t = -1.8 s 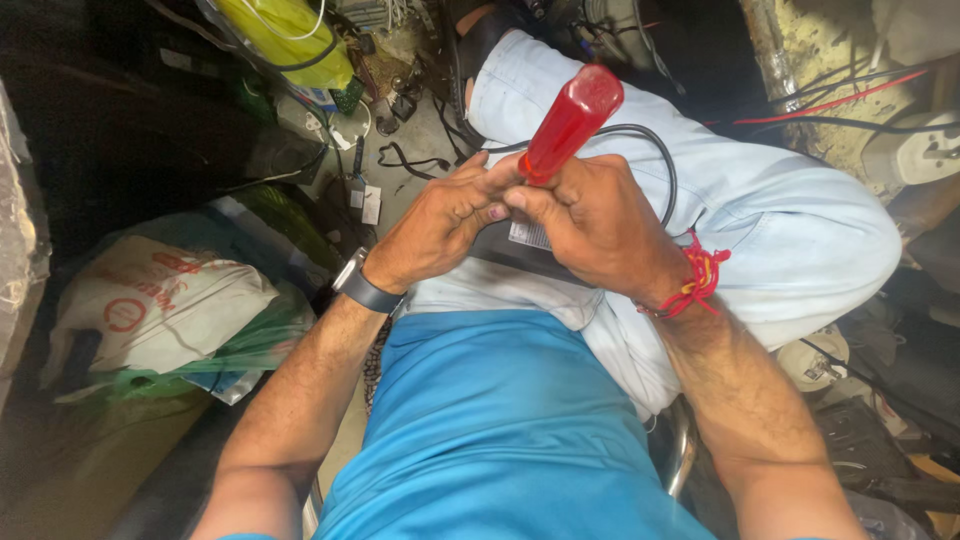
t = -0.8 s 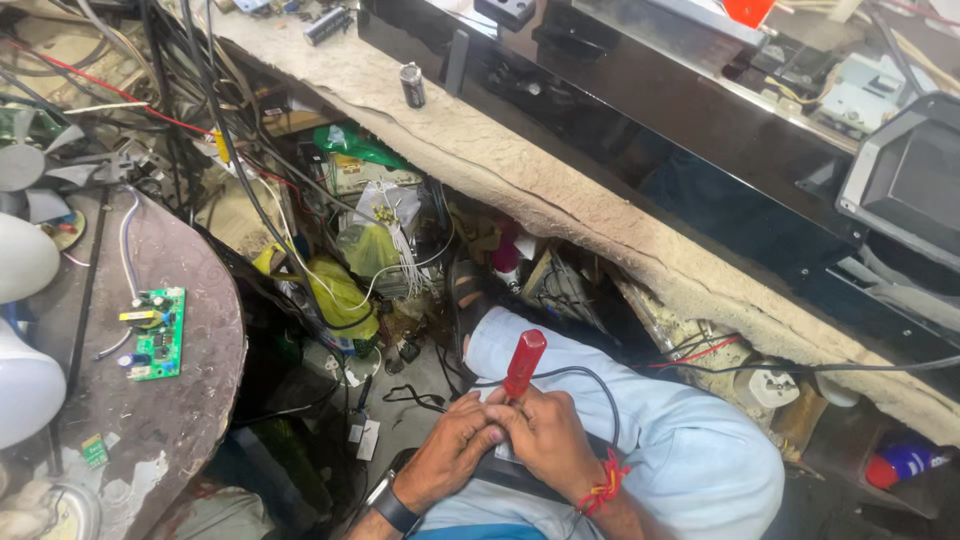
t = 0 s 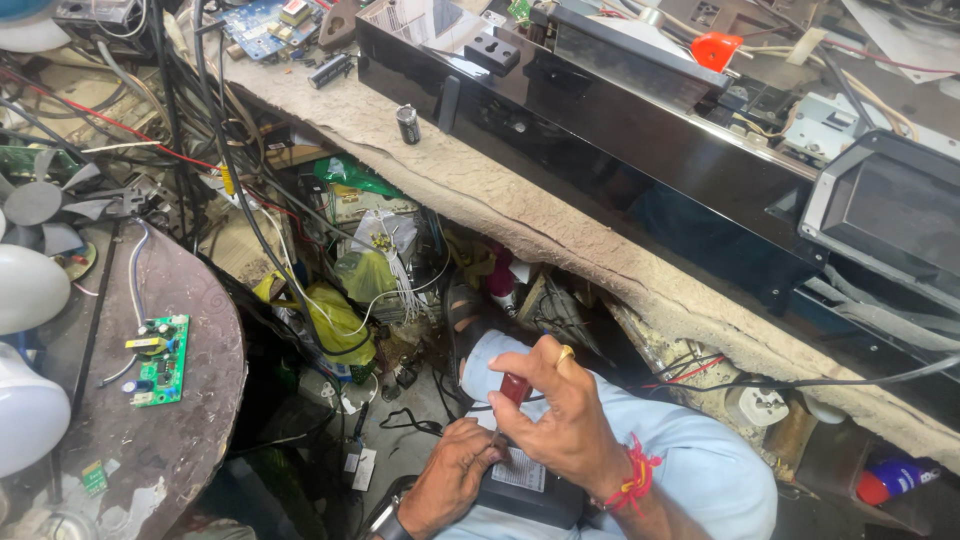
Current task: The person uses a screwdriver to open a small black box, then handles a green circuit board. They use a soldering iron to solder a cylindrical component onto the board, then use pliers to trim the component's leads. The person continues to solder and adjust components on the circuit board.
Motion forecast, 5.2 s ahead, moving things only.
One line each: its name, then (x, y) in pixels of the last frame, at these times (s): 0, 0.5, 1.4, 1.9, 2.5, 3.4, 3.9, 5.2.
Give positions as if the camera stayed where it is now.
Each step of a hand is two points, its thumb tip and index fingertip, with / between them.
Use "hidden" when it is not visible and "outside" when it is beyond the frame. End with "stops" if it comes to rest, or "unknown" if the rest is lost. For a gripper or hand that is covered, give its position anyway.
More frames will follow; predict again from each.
red-handled screwdriver: (513, 391) (505, 388) (501, 387) (673, 393) (663, 395) (617, 409) (587, 425) (579, 414)
small black box with cable: (518, 488) (510, 488) (506, 487) (530, 459) (525, 458) (486, 474) (481, 481) (473, 471)
left hand: (499, 452)/(500, 452) (496, 452)/(498, 449) (495, 450)/(493, 451) (546, 446)/(560, 436) (555, 453)/(573, 450) (524, 528)/(530, 443) (532, 482)/(544, 478) (537, 473)/(535, 478)
right hand: (491, 392)/(485, 356) (471, 397)/(490, 340) (479, 394)/(496, 336) (668, 400)/(728, 361) (650, 393)/(702, 349) (619, 420)/(642, 358) (582, 420)/(599, 374) (581, 430)/(588, 378)

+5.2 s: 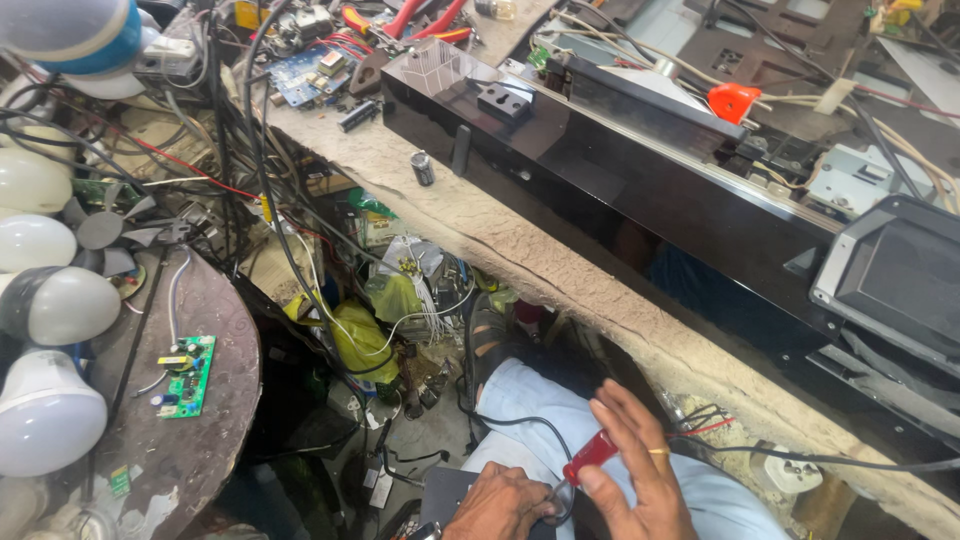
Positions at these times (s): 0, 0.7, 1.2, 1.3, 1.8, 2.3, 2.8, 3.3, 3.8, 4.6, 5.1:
red-handled screwdriver: (586, 459) (581, 458) (593, 455) (596, 457) (580, 462) (590, 469) (590, 472) (599, 474) (593, 471) (598, 471) (604, 480)
left hand: (545, 514)/(543, 519) (544, 511)/(540, 510) (542, 506)/(535, 503) (542, 505)/(534, 501) (541, 504)/(540, 498) (547, 516)/(550, 513) stops
right hand: (589, 475)/(598, 422) (585, 473)/(585, 419) (573, 461)/(592, 411) (568, 456)/(593, 409) (579, 474)/(583, 417) (562, 478)/(580, 431) (567, 459)/(601, 419) (572, 472)/(609, 428) (576, 491)/(608, 436) (567, 467)/(611, 428) (568, 445)/(611, 440)

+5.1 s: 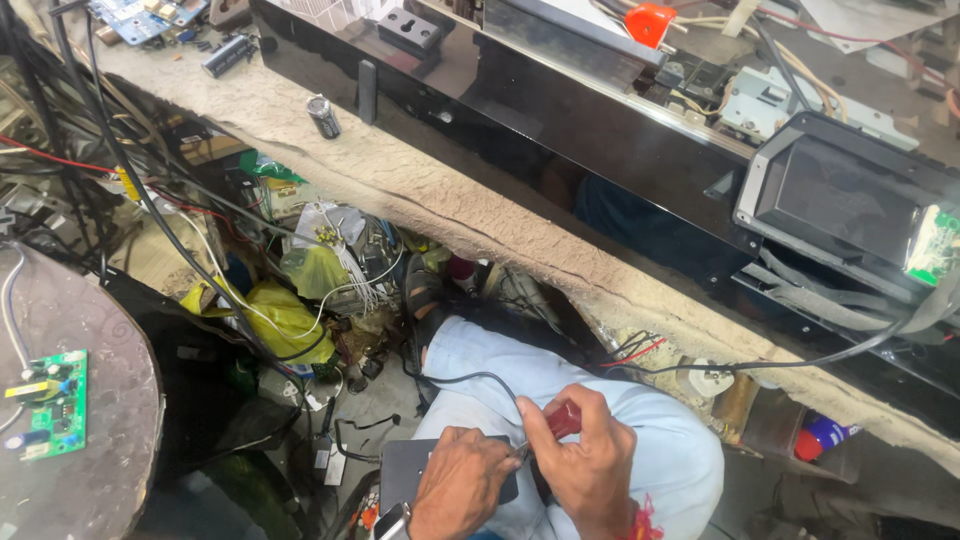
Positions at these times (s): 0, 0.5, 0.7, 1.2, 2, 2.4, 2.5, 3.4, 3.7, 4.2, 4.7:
red-handled screwdriver: (558, 423) (530, 416) (540, 407) (653, 279) (520, 204) stops
small black box with cable: (447, 472) (444, 473) (445, 471) (442, 469) (423, 469) (390, 449) (374, 424) (304, 436) (254, 391) outside (295, 433)
left hand: (512, 460)/(510, 462) (505, 461)/(507, 463) (509, 460)/(510, 461) (508, 504)/(496, 423) (430, 460)/(462, 409) (330, 445)/(386, 365) (294, 405)/(352, 343) (270, 495)/(269, 334) (316, 472)/(133, 348) outside/(426, 445) (332, 470)/(252, 400)
right hand: (519, 395)/(559, 382) (517, 427)/(531, 380) (523, 420)/(548, 371) (675, 305)/(766, 308) (505, 417)/(529, 368) (462, 537)/(420, 414) outside/(397, 434) (408, 530)/(401, 483) (466, 503)/(451, 483) (429, 353)/(442, 330) (442, 536)/(420, 472)

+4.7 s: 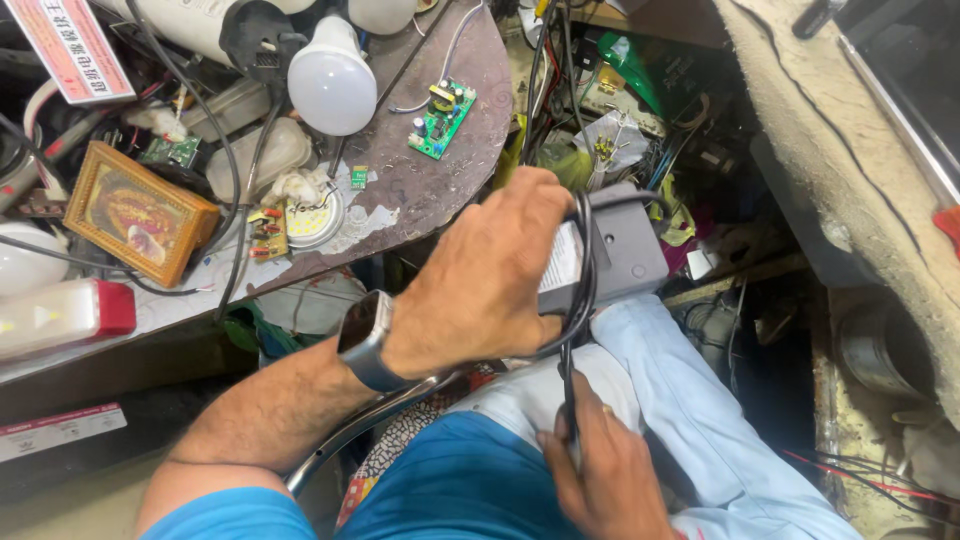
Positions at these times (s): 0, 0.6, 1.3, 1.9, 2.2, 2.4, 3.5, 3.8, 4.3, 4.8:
small black box with cable: (570, 262) (612, 437) (585, 355) (549, 490) (567, 485) (590, 479) hidden hidden hidden hidden
left hand: (563, 313)/(572, 211) (574, 492)/(666, 316) (556, 401)/(619, 284) (544, 480)/(581, 455) (556, 512)/(583, 437) (598, 531)/(601, 450) (255, 180)/(214, 115) (238, 250)/(210, 229) (414, 196)/(402, 177) unknown
right hand: (551, 438)/(574, 379) (660, 369)/(644, 343) (622, 461)/(633, 413) (552, 415)/(572, 432) (582, 382)/(593, 417) (599, 377)/(598, 405) (704, 334)/(708, 340) (681, 350)/(686, 351) (626, 366)/(642, 352) (664, 429)/(676, 424)

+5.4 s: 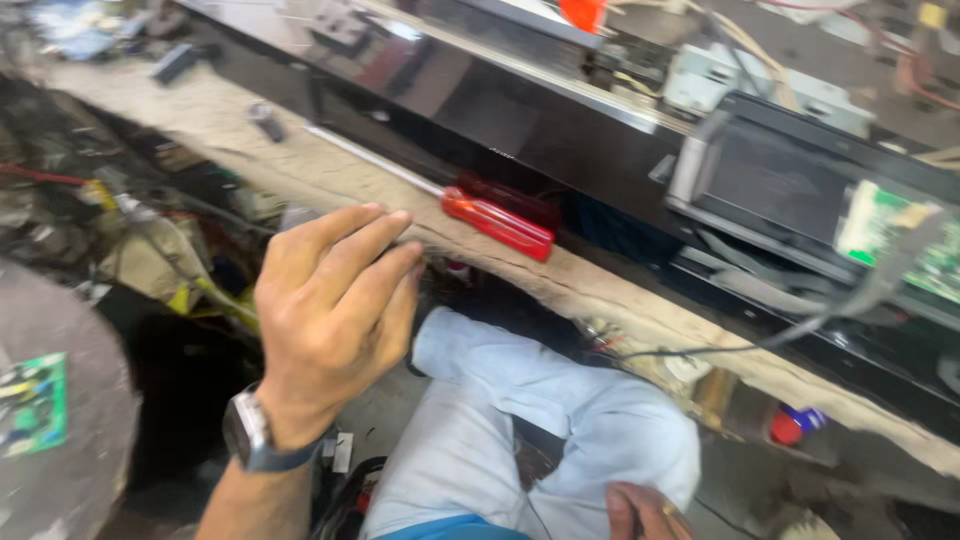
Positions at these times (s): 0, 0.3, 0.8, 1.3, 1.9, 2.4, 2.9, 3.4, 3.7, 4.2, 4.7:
black cylindrical capacitor: (267, 121) (267, 119) (505, 414) (630, 465) outside outside outside outside outside outside outside
long green circuit board with yellow transformer: (907, 240) (907, 240) (907, 240) (907, 240) outside (958, 284) outside outside outside outside outside
left hand: (394, 260)/(392, 239) (280, 134)/(229, 92) (500, 425)/(496, 377) (604, 476)/(606, 432) outside (952, 339)/outside (947, 333)/outside outside outside outside (956, 334)/outside
right hand: (606, 477)/(614, 475) (602, 452)/(611, 450) (598, 468)/(565, 441) (644, 480)/(629, 451) outside outside outside outside outside outside outside

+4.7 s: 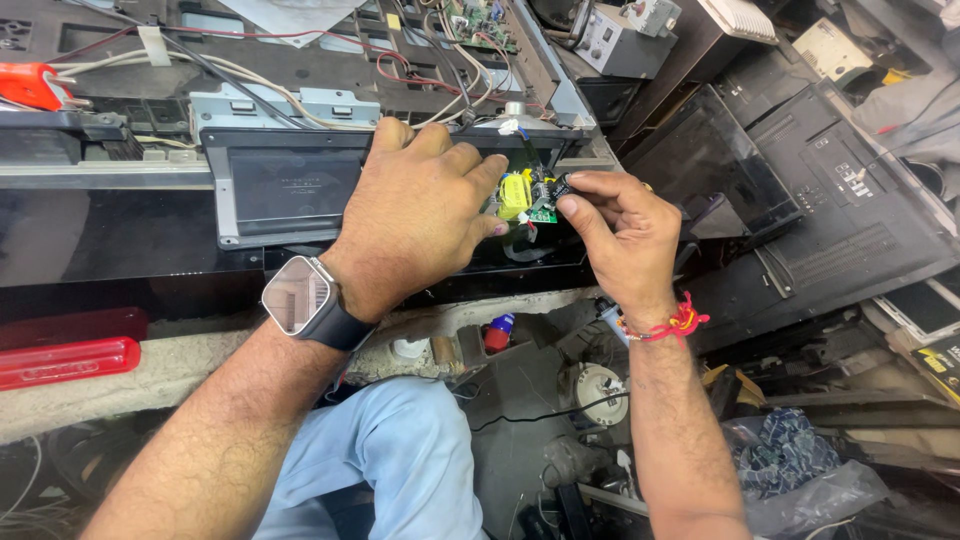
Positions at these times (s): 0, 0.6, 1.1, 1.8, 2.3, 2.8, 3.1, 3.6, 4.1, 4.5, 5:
black cylindrical capacitor: (558, 187) (555, 184) (555, 186) (557, 198) (551, 195) (553, 193) (556, 197) (611, 234) (593, 331) (558, 367) (558, 394)
long green circuit board with yellow transformer: (492, 195) (489, 192) (489, 194) (489, 201) (461, 189) (464, 190) (464, 194) (484, 210) (478, 289) (481, 291) (501, 288)
left hand: (498, 229)/(497, 162) (499, 225)/(494, 162) (502, 228)/(495, 158) (486, 238)/(492, 179) (471, 244)/(454, 123) (470, 243)/(474, 116) (442, 233)/(472, 123) (448, 235)/(478, 177) (446, 276)/(486, 223) (477, 319)/(512, 280) (467, 323)/(499, 290)
right hand: (566, 200)/(574, 179) (563, 193)/(570, 173) (565, 195)/(570, 179) (561, 213)/(570, 190) (553, 208)/(566, 184) (554, 207)/(568, 186) (555, 212)/(572, 189) (612, 241)/(644, 212) (618, 328)/(592, 302) (541, 363)/(531, 355) (550, 349)/(534, 356)

